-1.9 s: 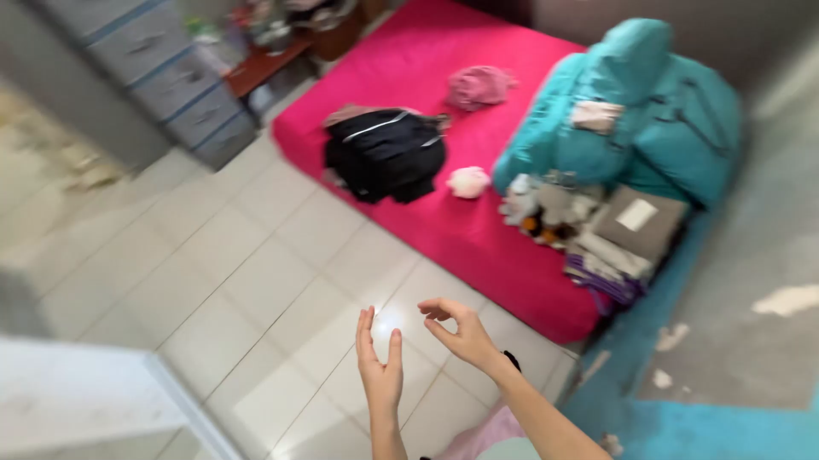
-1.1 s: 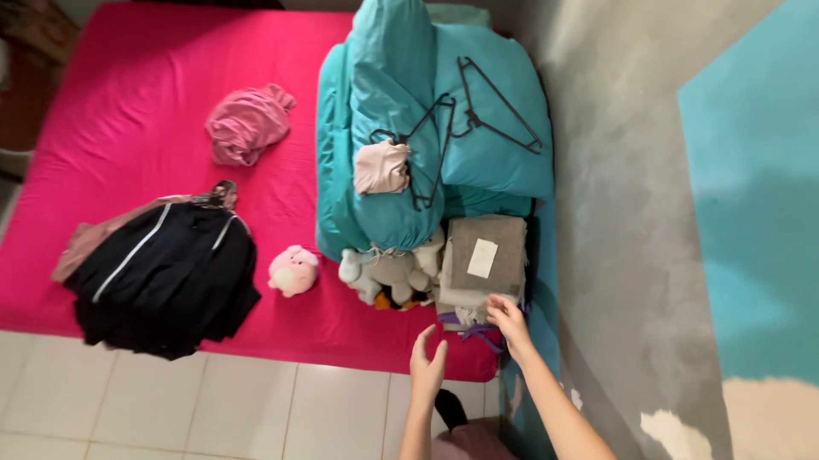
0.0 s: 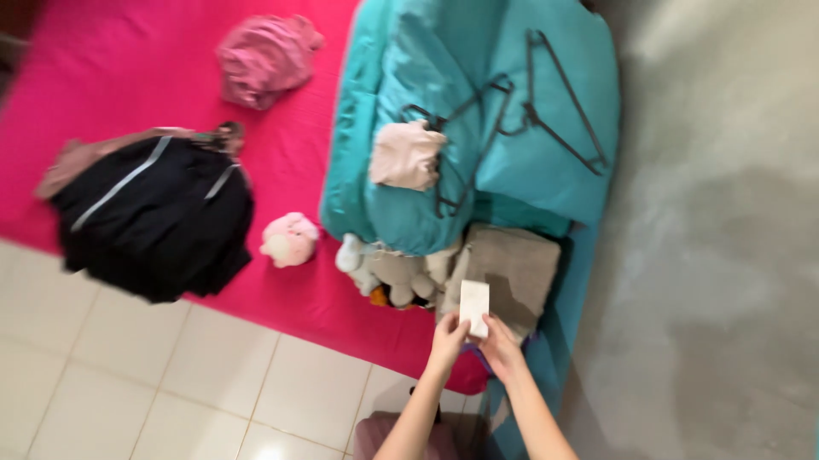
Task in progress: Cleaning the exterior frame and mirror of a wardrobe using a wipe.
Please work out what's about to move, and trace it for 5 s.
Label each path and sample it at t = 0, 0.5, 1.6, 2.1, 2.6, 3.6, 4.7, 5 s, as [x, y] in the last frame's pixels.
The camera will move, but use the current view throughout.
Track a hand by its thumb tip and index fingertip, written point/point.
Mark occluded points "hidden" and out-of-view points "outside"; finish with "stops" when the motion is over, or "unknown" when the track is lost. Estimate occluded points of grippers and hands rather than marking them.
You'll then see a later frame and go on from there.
folded white wipe: [475, 308] outside outside hidden hidden hidden hidden hidden
left hand: [468, 320]/[468, 313] [363, 420]/[359, 408] outside outside unknown
right hand: [487, 316]/[478, 312] [381, 395]/[373, 390] outside outside unknown

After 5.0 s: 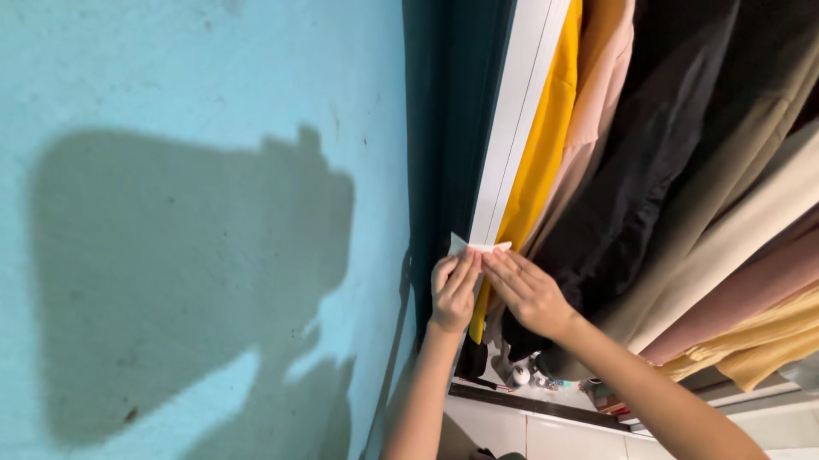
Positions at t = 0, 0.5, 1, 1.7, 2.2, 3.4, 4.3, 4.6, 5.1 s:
folded white wipe: [479, 248] [484, 223] [480, 190] [476, 163] [471, 114] [453, 300] [627, 414] [711, 396] outside
left hand: [468, 271]/[477, 254] [482, 247]/[492, 228] [464, 217]/[476, 195] [458, 193]/[473, 168] [446, 154]/[467, 119] [449, 324]/[459, 296] [595, 397]/[595, 373] [668, 390]/[660, 368] outside
right hand: [503, 283]/[490, 264] [518, 263]/[504, 240] [504, 224]/[488, 202] [500, 201]/[482, 176] [498, 159]/[479, 126] [481, 321]/[464, 300] [658, 420]/[645, 397] [780, 424]/[754, 391] outside

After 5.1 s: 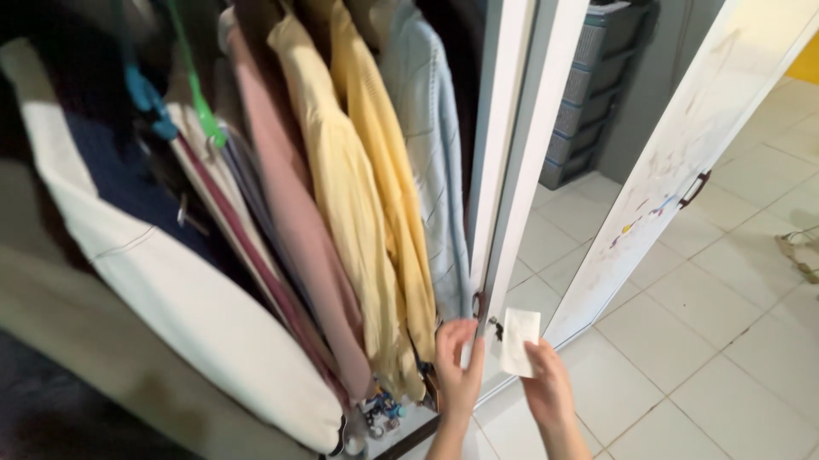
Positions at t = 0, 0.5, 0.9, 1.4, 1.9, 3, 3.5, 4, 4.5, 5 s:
folded white wipe: [520, 341] [532, 324] [487, 284] [468, 169] [409, 75] outside outside outside outside outside
white marble-patterned sliding wardrobe door: [491, 192] [458, 163] [447, 139] [438, 138] [435, 119] [394, 65] stops
left hand: [479, 339]/[463, 321] [457, 233]/[437, 219] [434, 227]/[413, 223] [406, 255]/[397, 251] [404, 229]/[379, 198] outside outside outside outside outside
right hand: [534, 346]/[528, 337] [532, 336]/[536, 317] [491, 292]/[495, 278] [471, 200]/[469, 172] [417, 124]/[398, 83] outside outside outside outside [414, 35]/outside

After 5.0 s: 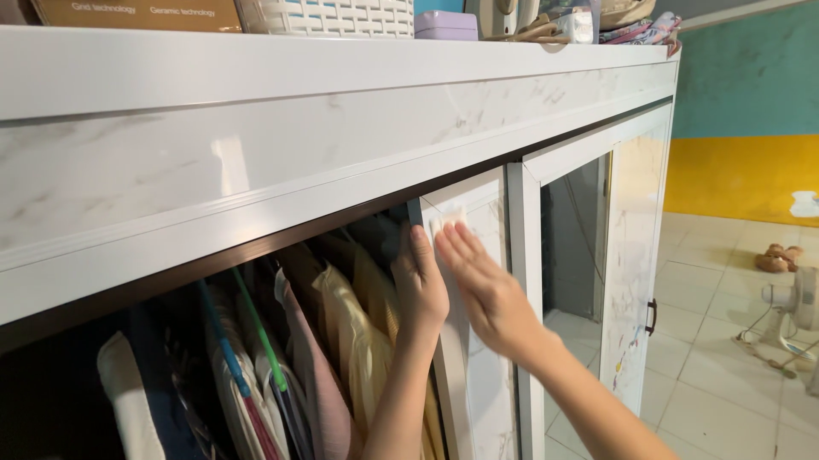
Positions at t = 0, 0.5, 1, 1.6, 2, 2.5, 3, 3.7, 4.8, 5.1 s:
folded white wipe: [449, 224] [443, 218] [456, 425] outside outside outside [462, 387] [429, 215] [417, 262] [419, 263]
left hand: [416, 231]/[436, 227] [425, 323]/[436, 299] outside/[450, 442] outside outside outside [449, 438]/[448, 414] [444, 424]/[441, 400] [426, 456]/[454, 433] outside/[443, 448]
right hand: [468, 278]/[441, 237] [463, 278]/[435, 232] outside/[451, 434] outside outside outside [479, 429]/[456, 393] [455, 275]/[418, 231] [451, 293]/[416, 280] [447, 300]/[416, 281]

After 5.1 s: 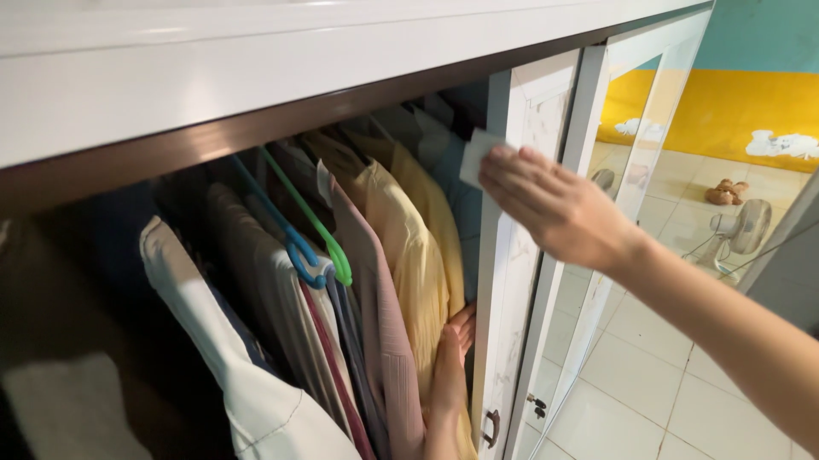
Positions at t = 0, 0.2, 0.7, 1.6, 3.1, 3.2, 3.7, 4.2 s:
folded white wipe: [482, 158] [478, 233] [473, 340] [562, 257] [516, 372] [519, 326] [532, 221] [546, 110]
white marble-patterned sliding wardrobe door: [516, 262] [516, 262] [516, 262] [516, 262] [506, 290] [503, 281] [526, 231] [499, 226]
left hand: [442, 378]/[464, 352] [435, 379]/[460, 351] [432, 381]/[460, 352] [489, 407]/[495, 378] [504, 437]/[490, 425] [505, 428]/[490, 418] [520, 316]/[493, 308] [500, 313]/[476, 311]
right hand: [510, 199]/[480, 177] [506, 268]/[480, 250] [501, 378]/[478, 354] [586, 298]/[565, 278] [535, 393]/[518, 377] [540, 356]/[521, 335] [551, 268]/[535, 234] [560, 172]/[547, 114]

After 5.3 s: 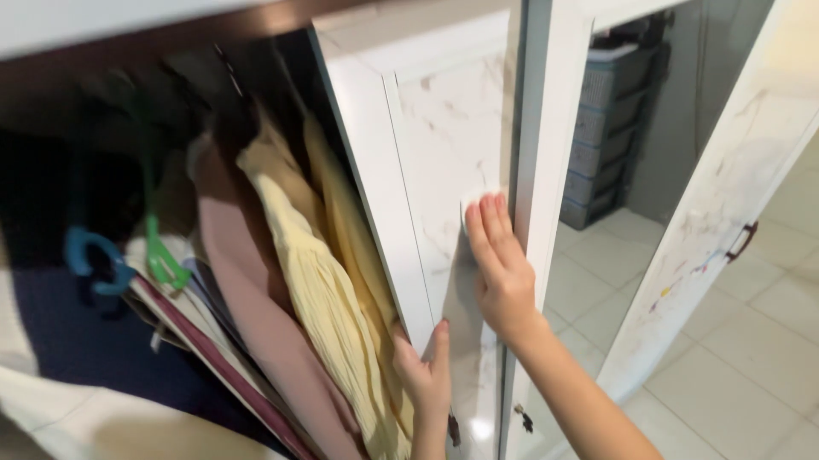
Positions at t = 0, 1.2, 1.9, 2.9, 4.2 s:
folded white wipe: [481, 204] [531, 213] [514, 315] [509, 127] [517, 52]
left hand: [442, 323]/[422, 314] [431, 379]/[421, 362] [437, 379]/[429, 361] [460, 339]/[431, 315] [533, 167]/[495, 73]
right hand: [498, 249]/[471, 206] [561, 244]/[533, 223] [520, 341]/[498, 320] [526, 151]/[502, 139] [541, 117]/[516, 86]

